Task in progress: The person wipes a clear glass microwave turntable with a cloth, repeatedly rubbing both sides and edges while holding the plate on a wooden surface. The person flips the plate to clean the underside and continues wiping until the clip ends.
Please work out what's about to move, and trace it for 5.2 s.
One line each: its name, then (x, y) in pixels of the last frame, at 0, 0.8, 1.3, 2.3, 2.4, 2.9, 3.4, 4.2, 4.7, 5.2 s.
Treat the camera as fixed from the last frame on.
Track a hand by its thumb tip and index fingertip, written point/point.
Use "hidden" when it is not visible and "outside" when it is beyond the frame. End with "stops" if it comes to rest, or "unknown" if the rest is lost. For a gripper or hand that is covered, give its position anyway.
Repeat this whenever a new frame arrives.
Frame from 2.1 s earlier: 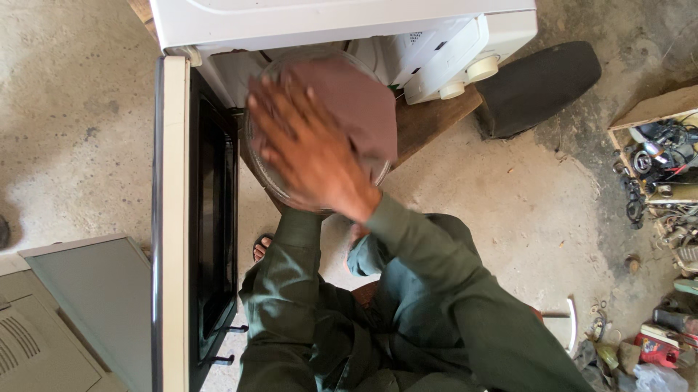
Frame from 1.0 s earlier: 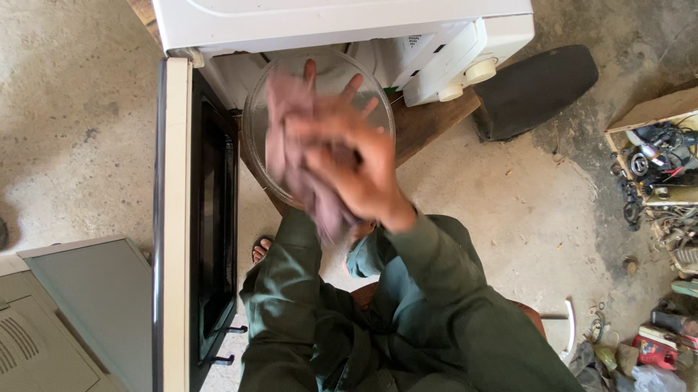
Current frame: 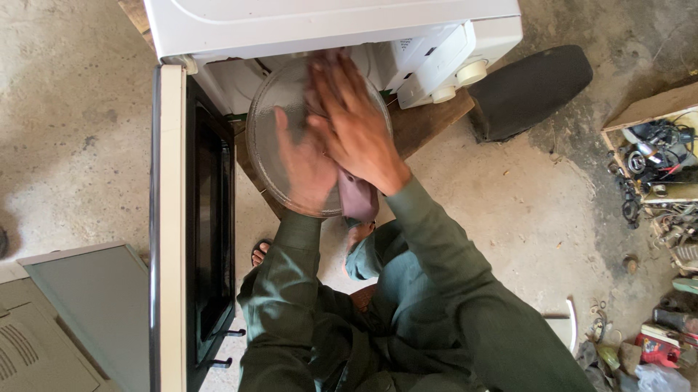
clear glass turntable plate: (320, 135) (313, 132) (321, 139) (299, 134) (300, 138) (361, 157) (359, 147) (346, 138) (345, 136) (320, 128)
mauve cloth: (345, 147) (308, 173) (298, 113) (320, 172) (324, 179) (432, 187) (415, 145) (322, 136) (339, 145) (340, 145)
left hand: (272, 115)/(313, 79) (261, 107)/(308, 70) (270, 115)/(300, 78) (249, 119)/(288, 75) (250, 121)/(290, 77) (278, 111)/(328, 116) (307, 122)/(381, 112) (291, 123)/(350, 99) (296, 128)/(337, 102) (269, 119)/(314, 82)
right hand: (309, 118)/(318, 68) (305, 221)/(293, 174) (287, 144)/(277, 99) (317, 201)/(310, 160) (323, 194)/(313, 168) (438, 174)/(440, 169) (413, 107)/(430, 80) (295, 199)/(308, 138) (308, 111)/(306, 69) (325, 175)/(324, 136)

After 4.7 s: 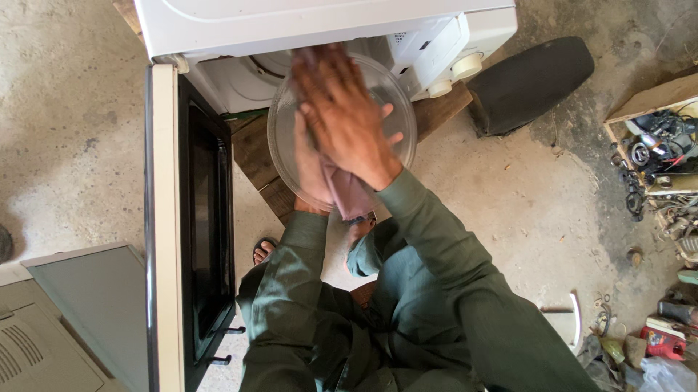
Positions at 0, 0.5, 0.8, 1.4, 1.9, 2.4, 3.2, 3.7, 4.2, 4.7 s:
clear glass turntable plate: (341, 133) (316, 125) (320, 126) (321, 126) (306, 123) (321, 126) (308, 124) (320, 125) (308, 122) (321, 123)
mauve cloth: (336, 142) (337, 142) (271, 133) (351, 148) (324, 147) (290, 108) (325, 155) (299, 96) (321, 158) (356, 124)
left hand: (292, 126)/(333, 99) (265, 117)/(309, 79) (263, 126)/(311, 77) (265, 120)/(310, 79) (252, 119)/(295, 74) (267, 127)/(302, 85) (253, 123)/(295, 77) (271, 121)/(308, 82) (253, 120)/(295, 74) (263, 116)/(309, 77)
right hand: (304, 108)/(301, 66) (322, 172)/(320, 133) (273, 176)/(256, 139) (339, 103)/(339, 69) (315, 183)/(309, 143) (277, 129)/(268, 93) (316, 191)/(312, 151) (291, 127)/(288, 89) (314, 190)/(309, 154) (342, 102)/(354, 66)

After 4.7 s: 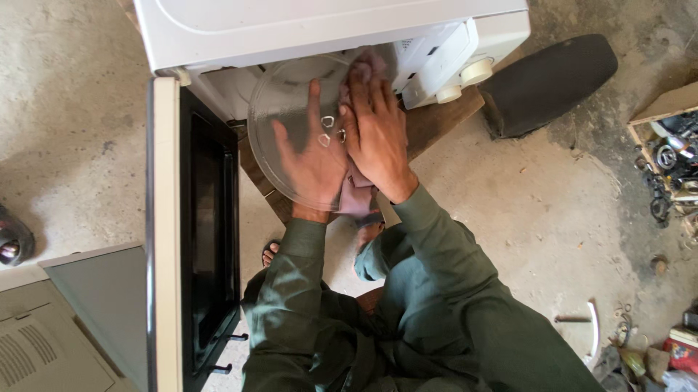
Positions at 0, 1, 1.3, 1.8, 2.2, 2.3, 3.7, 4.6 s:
clear glass turntable plate: (326, 130) (309, 130) (324, 131) (330, 134) (320, 130) (313, 127) (315, 129) (334, 133)
mauve cloth: (362, 131) (341, 143) (292, 156) (338, 135) (354, 146) (355, 153) (323, 180) (300, 151)
left hand: (268, 123)/(314, 84) (263, 131)/(303, 87) (265, 136)/(313, 86) (282, 129)/(329, 98) (269, 125)/(310, 81) (261, 127)/(301, 81) (262, 129)/(302, 84) (290, 129)/(325, 93)
right hand: (347, 108)/(359, 72) (320, 157)/(332, 114) (288, 194)/(279, 153) (317, 118)/(312, 85) (345, 117)/(359, 90) (345, 125)/(362, 101) (327, 198)/(318, 194) (302, 162)/(292, 156)

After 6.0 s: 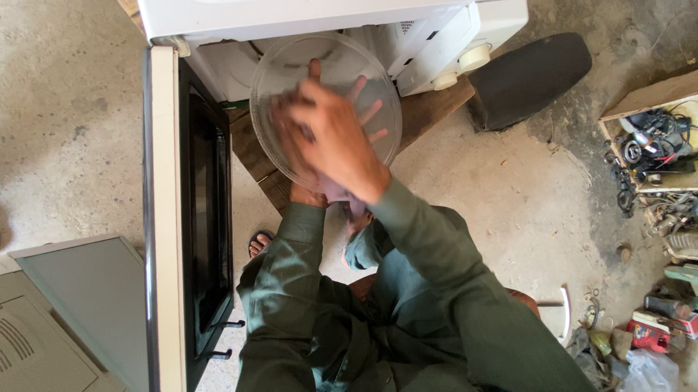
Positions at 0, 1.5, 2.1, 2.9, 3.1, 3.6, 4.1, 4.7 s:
clear glass turntable plate: (326, 113) (330, 114) (319, 114) (314, 112) (322, 116) (311, 110) (318, 112) (317, 112)
mauve cloth: (301, 139) (295, 135) (315, 162) (311, 169) (313, 120) (330, 154) (354, 140) (353, 126)
left hand: (274, 110)/(321, 71) (283, 106)/(330, 75) (266, 106)/(310, 66) (257, 102)/(300, 62) (264, 110)/(303, 73) (258, 106)/(300, 62) (260, 108)/(302, 70) (257, 106)/(304, 70)
right hand: (290, 129)/(282, 117) (291, 122)/(272, 108) (328, 182)/(303, 164) (316, 184)/(293, 170) (318, 117)/(291, 102) (338, 172)/(318, 153) (332, 115)/(324, 86) (331, 72)/(314, 40)

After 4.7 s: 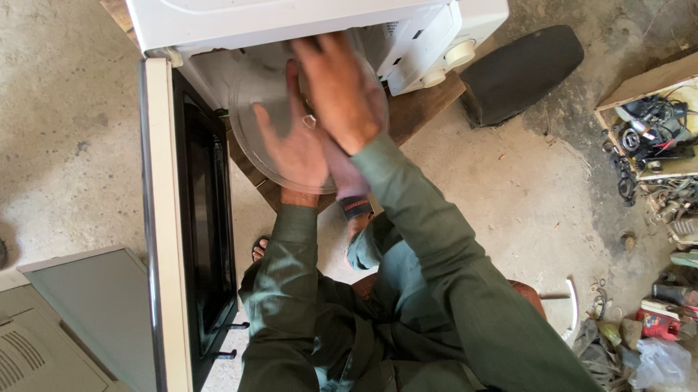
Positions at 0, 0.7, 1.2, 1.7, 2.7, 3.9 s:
mauve cloth: (345, 125) (353, 127) (346, 151) (351, 116) (345, 166) (348, 117)
left hand: (249, 110)/(293, 73) (240, 117)/(277, 68) (243, 113)/(283, 65) (241, 112)/(285, 63) (248, 113)/(290, 68) (263, 113)/(311, 76)
right hand: (320, 74)/(301, 42) (356, 142)/(348, 130) (346, 173)/(341, 160) (350, 129)/(344, 115) (362, 180)/(338, 177) (331, 97)/(315, 86)

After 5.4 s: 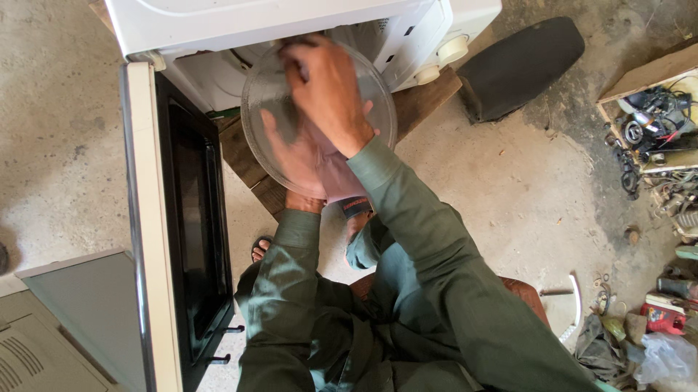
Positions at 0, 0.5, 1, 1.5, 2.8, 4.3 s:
mauve cloth: (329, 136) (335, 134) (285, 136) (361, 125) (380, 136) (385, 136)
left hand: (262, 118)/(320, 87) (254, 116)/(298, 76) (256, 114)/(306, 71) (243, 113)/(284, 66) (264, 112)/(272, 103) (266, 112)/(274, 110)
right hand: (287, 62)/(280, 54) (297, 54)/(287, 43) (255, 112)/(244, 103) (332, 53)/(333, 36) (377, 92)/(366, 100) (380, 92)/(369, 97)

